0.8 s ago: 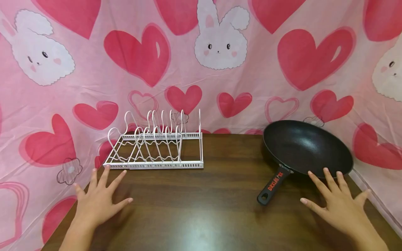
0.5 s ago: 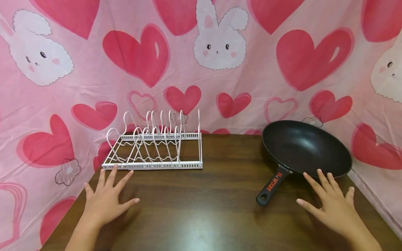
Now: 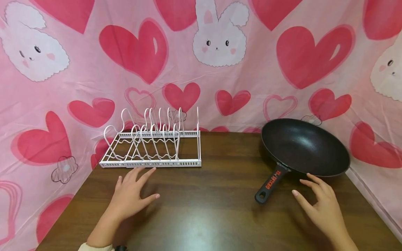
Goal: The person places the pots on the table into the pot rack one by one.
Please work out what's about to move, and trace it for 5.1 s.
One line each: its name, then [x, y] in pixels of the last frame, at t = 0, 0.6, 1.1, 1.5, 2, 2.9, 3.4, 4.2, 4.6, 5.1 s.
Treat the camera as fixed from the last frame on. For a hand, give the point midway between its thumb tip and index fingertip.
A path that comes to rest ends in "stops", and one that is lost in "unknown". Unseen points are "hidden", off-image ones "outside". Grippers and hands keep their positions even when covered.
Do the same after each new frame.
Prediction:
black wok with handle: [305, 149] [305, 149] [305, 149] [305, 149] [305, 149] [305, 149] [302, 149] [319, 126] [322, 124] [331, 126]
left hand: [156, 183] [183, 184] [205, 189] [226, 191] [248, 191] [265, 195] [262, 202] [256, 189] [252, 186] [247, 188]
right hand: [300, 188] [296, 185] [289, 180] [286, 178] [280, 175] [277, 174] [274, 178] [263, 172] [262, 169] [260, 166]

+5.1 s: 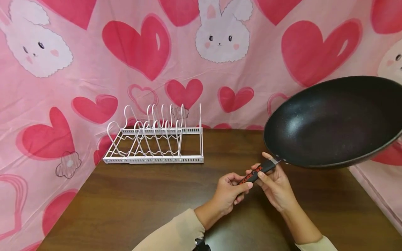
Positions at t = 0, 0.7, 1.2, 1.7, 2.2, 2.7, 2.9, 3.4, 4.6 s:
black wok with handle: [336, 123] [317, 115] [285, 110] [264, 102] [248, 97] [231, 86] [219, 87] [195, 86] [170, 100]
left hand: [249, 185] [242, 198] [231, 202] [222, 198] [211, 195] [203, 189] [198, 190] [183, 188] [171, 189]
right hand: [263, 163] [256, 166] [238, 174] [226, 170] [214, 166] [201, 162] [195, 162] [179, 159] [167, 165]

